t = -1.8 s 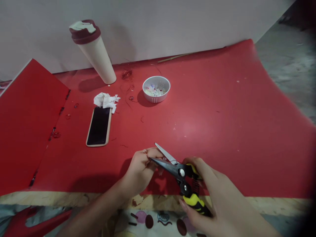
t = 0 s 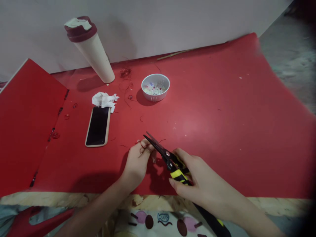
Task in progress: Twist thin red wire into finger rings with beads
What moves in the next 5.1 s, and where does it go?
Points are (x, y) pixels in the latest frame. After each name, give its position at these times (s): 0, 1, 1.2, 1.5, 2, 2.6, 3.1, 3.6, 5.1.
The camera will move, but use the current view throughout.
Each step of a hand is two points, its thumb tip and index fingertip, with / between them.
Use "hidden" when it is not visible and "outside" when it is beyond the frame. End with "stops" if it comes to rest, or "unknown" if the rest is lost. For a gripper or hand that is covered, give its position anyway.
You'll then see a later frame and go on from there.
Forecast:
yellow and black snips: (174, 165) (195, 162) (198, 181) (193, 187) (187, 184) (186, 182) (185, 178) stops
red wire ring with bead: (152, 146) (156, 147) (152, 142) (154, 145) (152, 147) (162, 157) (161, 156) stops
left hand: (157, 140)/(153, 154) (156, 144)/(163, 145) (152, 143)/(159, 141) (152, 145)/(160, 138) (151, 146)/(161, 139) (154, 155)/(162, 155) (148, 154)/(159, 154) stops
right hand: (174, 180)/(175, 173) (222, 177)/(180, 182) (246, 214)/(180, 199) (233, 222)/(176, 198) (215, 212)/(174, 194) (216, 214)/(172, 188) (202, 200)/(167, 176) (200, 201)/(169, 180) (192, 193)/(168, 175)

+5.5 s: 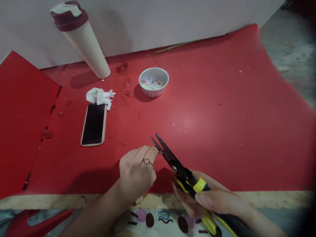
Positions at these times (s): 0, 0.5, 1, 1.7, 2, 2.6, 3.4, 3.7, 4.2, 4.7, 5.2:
yellow and black snips: (184, 176) (184, 175) (182, 174) (182, 175) (182, 177) (181, 177) (193, 146) (197, 136) (196, 133) stops
red wire ring with bead: (160, 152) (159, 152) (159, 151) (158, 152) (157, 152) (157, 152) (148, 142) (159, 152) (162, 161) (168, 168) (166, 169)
left hand: (150, 151)/(158, 152) (150, 152)/(157, 151) (150, 152)/(156, 152) (147, 153)/(156, 152) (146, 153)/(154, 152) (146, 155)/(154, 151) (144, 141)/(152, 145) (150, 150)/(161, 154) (166, 162)/(160, 181) (161, 167)/(165, 177) (161, 167)/(163, 178)
right hand: (195, 192)/(168, 176) (193, 194)/(168, 179) (192, 190)/(167, 179) (195, 196)/(171, 175) (188, 197)/(167, 173) (184, 197)/(165, 170) unknown

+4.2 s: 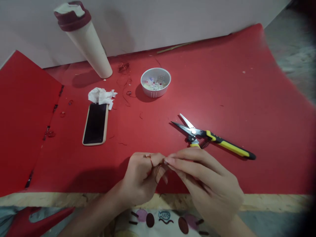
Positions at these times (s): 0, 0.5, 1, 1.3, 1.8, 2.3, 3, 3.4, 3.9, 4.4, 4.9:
yellow and black snips: (198, 134) (198, 134) (198, 134) (198, 134) (198, 134) (198, 134) (198, 134) (198, 134) (198, 134) (198, 134) (202, 151)
red wire ring with bead: (163, 162) (170, 169) (168, 169) (168, 171) (172, 165) (169, 160) (169, 155) (168, 150) (164, 160) (154, 142) (156, 139)
left hand: (168, 163)/(162, 182) (163, 167)/(167, 178) (163, 168)/(164, 178) (163, 166)/(160, 181) (170, 166)/(160, 182) (167, 159)/(155, 177) (165, 154)/(166, 162) (166, 152)/(163, 157) (162, 163)/(159, 170) (152, 140)/(150, 146) (153, 139)/(153, 143)
right hand: (176, 165)/(165, 164) (171, 167)/(177, 170) (173, 167)/(175, 174) (174, 167)/(173, 174) (176, 162)/(180, 158) (172, 159)/(172, 150) (173, 153)/(170, 152) (172, 150)/(170, 150) (166, 159)/(166, 163) (185, 151)/(215, 129) (198, 165)/(203, 151)

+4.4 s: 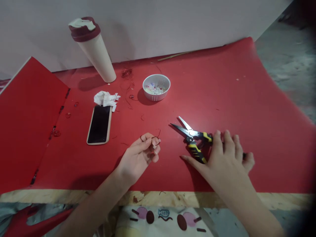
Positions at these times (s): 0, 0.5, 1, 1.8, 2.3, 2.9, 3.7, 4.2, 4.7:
yellow and black snips: (196, 135) (197, 148) (183, 163) (179, 169) (180, 170) (181, 172) (181, 172) (182, 173) (184, 175)
red wire ring with bead: (156, 140) (157, 138) (158, 146) (158, 156) hidden hidden hidden hidden hidden
left hand: (153, 139)/(152, 144) (155, 137)/(154, 142) (157, 145)/(158, 149) (157, 151)/(156, 163) (159, 158)/(165, 170) (161, 165)/(173, 173) (166, 169)/(174, 175) (164, 165)/(174, 176) (165, 167)/(178, 177)
right hand: (184, 150)/(212, 131) (196, 163)/(201, 151) (186, 182)/(190, 167) (179, 185)/(188, 161) (170, 186)/(188, 160) (178, 184)/(190, 160) (183, 186)/(189, 165) (185, 191)/(188, 167) (187, 193)/(191, 172)

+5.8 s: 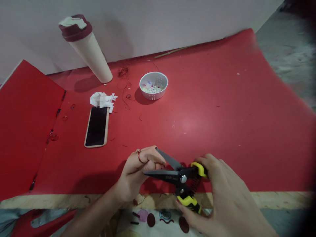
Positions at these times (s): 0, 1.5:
yellow and black snips: (186, 179) (197, 193)
red wire ring with bead: (159, 165) (153, 149)
left hand: (154, 162)/(164, 174) (152, 148)/(149, 150)
right hand: (182, 191)/(192, 170) (230, 230)/(186, 213)

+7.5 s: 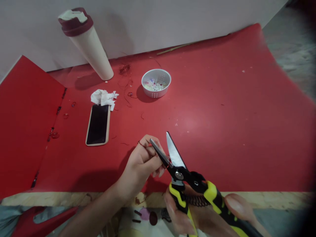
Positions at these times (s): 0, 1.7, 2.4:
yellow and black snips: (187, 178) (210, 157) (194, 130)
red wire ring with bead: (165, 159) (147, 139) (164, 156)
left hand: (165, 155)/(156, 151) (144, 135)/(143, 131) (156, 157)/(156, 152)
right hand: (230, 199)/(170, 208) (211, 181)/(200, 155) (169, 163)/(171, 162)

